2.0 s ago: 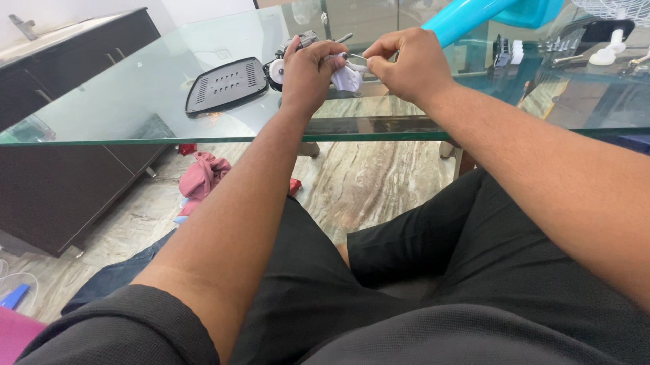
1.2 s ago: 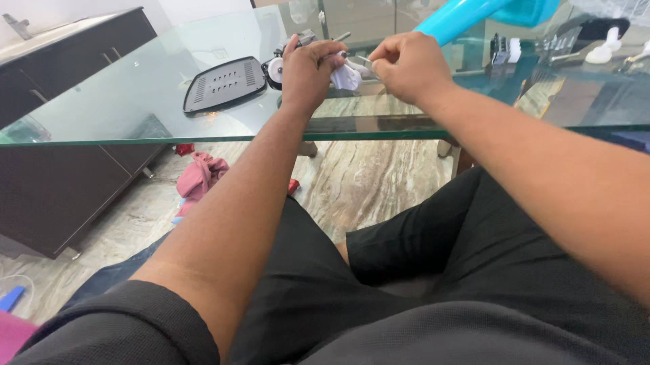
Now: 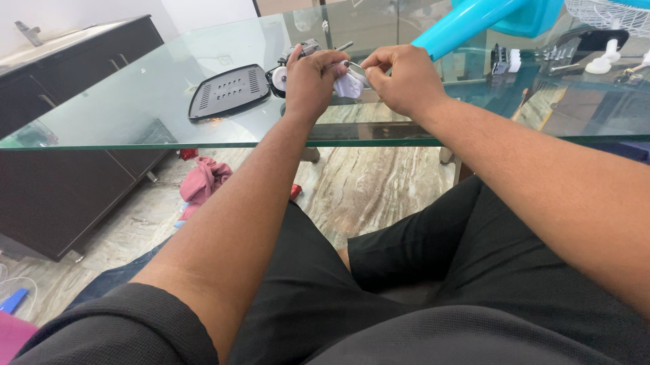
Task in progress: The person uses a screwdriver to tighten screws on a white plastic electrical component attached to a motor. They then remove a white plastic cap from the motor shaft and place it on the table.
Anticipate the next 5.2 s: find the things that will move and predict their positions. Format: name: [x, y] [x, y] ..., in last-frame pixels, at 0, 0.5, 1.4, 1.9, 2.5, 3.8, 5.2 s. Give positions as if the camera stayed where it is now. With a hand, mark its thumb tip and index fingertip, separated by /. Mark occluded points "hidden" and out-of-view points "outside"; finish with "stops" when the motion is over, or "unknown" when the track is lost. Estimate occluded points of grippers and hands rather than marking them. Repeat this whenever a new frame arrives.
right hand: [370, 70]/[366, 69] [368, 73]/[365, 71] [372, 65]/[368, 75] [364, 76]/[366, 85] [370, 70]/[368, 73] [373, 71]/[368, 71] [369, 80]/[367, 78]

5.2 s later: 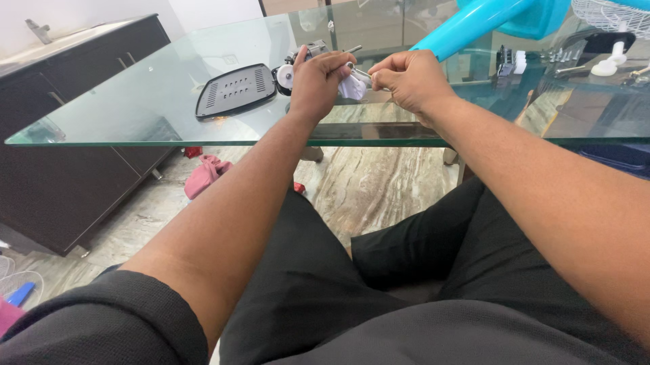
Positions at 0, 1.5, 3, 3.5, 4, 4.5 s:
left hand: [347, 67]/[353, 62] [345, 67]/[353, 59] [370, 94]/[354, 60] stops
right hand: [374, 80]/[372, 78] [376, 69]/[369, 72] [374, 76]/[361, 75] [375, 74]/[360, 68] stops

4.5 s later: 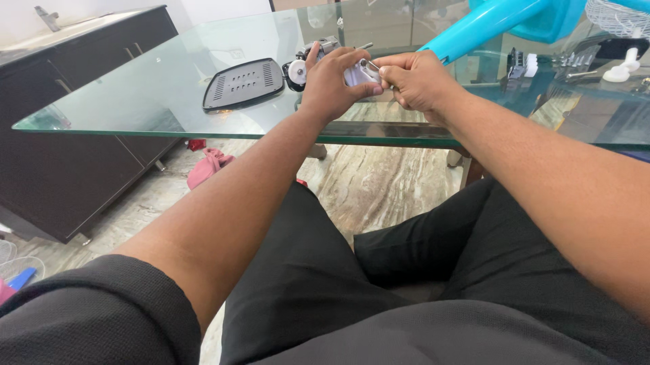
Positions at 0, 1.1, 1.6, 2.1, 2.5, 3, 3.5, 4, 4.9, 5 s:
yellow-handled screwdriver: [387, 78] [384, 75] [385, 75] [384, 73] [382, 71] [418, 59] [430, 57] [446, 51] [388, 77] [387, 74]
left hand: [381, 92]/[367, 58] [382, 93]/[364, 53] [381, 95]/[365, 56] [383, 93]/[365, 53] [383, 93]/[365, 51] [381, 66]/[353, 25] [318, 49]/[295, 50] [324, 56]/[294, 61] [326, 59]/[302, 70] [325, 59]/[304, 73]
right hand: [383, 75]/[369, 66] [382, 73]/[368, 68] [383, 75]/[369, 67] [383, 74]/[371, 65] [383, 72]/[372, 66] [417, 60]/[416, 57] [420, 79]/[418, 78] [426, 80]/[433, 71] [374, 104]/[373, 98] [377, 106]/[375, 101]

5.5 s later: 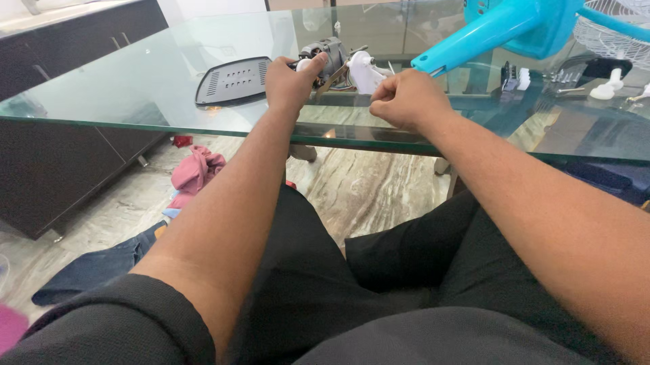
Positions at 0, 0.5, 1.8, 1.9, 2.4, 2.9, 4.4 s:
grey fan motor with white plastic bracket: [325, 58] [326, 58] [342, 32] [342, 32] [343, 25] [331, 29] [320, 41]
yellow-handled screwdriver: [394, 74] [395, 74] [408, 62] [408, 62] [407, 67] [419, 97] [415, 97]
left hand: [326, 59]/[303, 72] [329, 61]/[296, 66] [354, 62]/[314, 32] [353, 61]/[315, 33] [355, 56]/[314, 32] [345, 53]/[305, 33] [333, 52]/[290, 47]
right hand: [378, 108]/[379, 105] [376, 110]/[381, 109] [383, 95]/[387, 79] [383, 95]/[386, 79] [387, 102]/[388, 79] [394, 78]/[395, 76] [387, 86]/[391, 78]

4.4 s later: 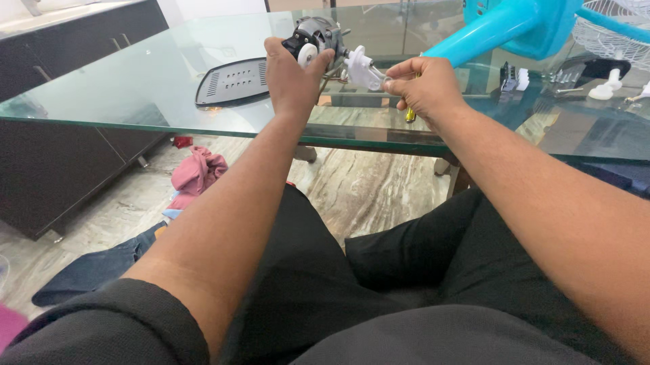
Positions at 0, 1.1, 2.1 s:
grey fan motor with white plastic bracket: [318, 42] [308, 61] [307, 61]
left hand: [331, 53]/[288, 48] [316, 60]/[273, 66] [314, 60]/[275, 65]

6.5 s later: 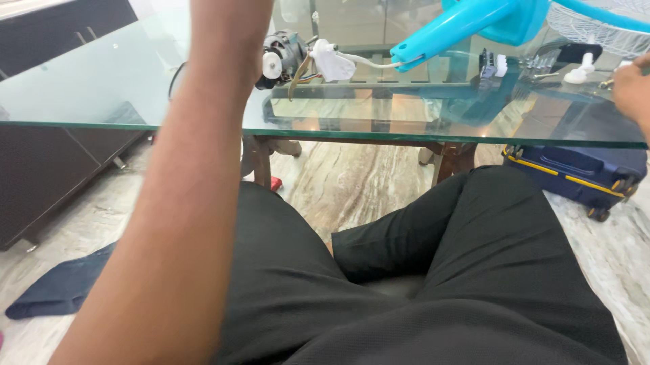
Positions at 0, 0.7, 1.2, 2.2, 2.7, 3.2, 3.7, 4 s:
grey fan motor with white plastic bracket: [285, 59] [280, 51] [293, 46] [294, 52] stops
left hand: [292, 2]/outside [314, 84]/[252, 37] [309, 79]/[276, 29] [304, 65]/[299, 50] [307, 68]/[301, 45] [309, 83]/[302, 49] [316, 85]/[303, 49] [314, 74]/[299, 44]
right hand: [623, 72]/[627, 68] [497, 88]/[502, 79] [336, 72]/[344, 73] [320, 81]/[312, 68] [321, 71]/[321, 56] [329, 64]/[322, 51] [324, 69]/[322, 57] [326, 67]/[316, 50]

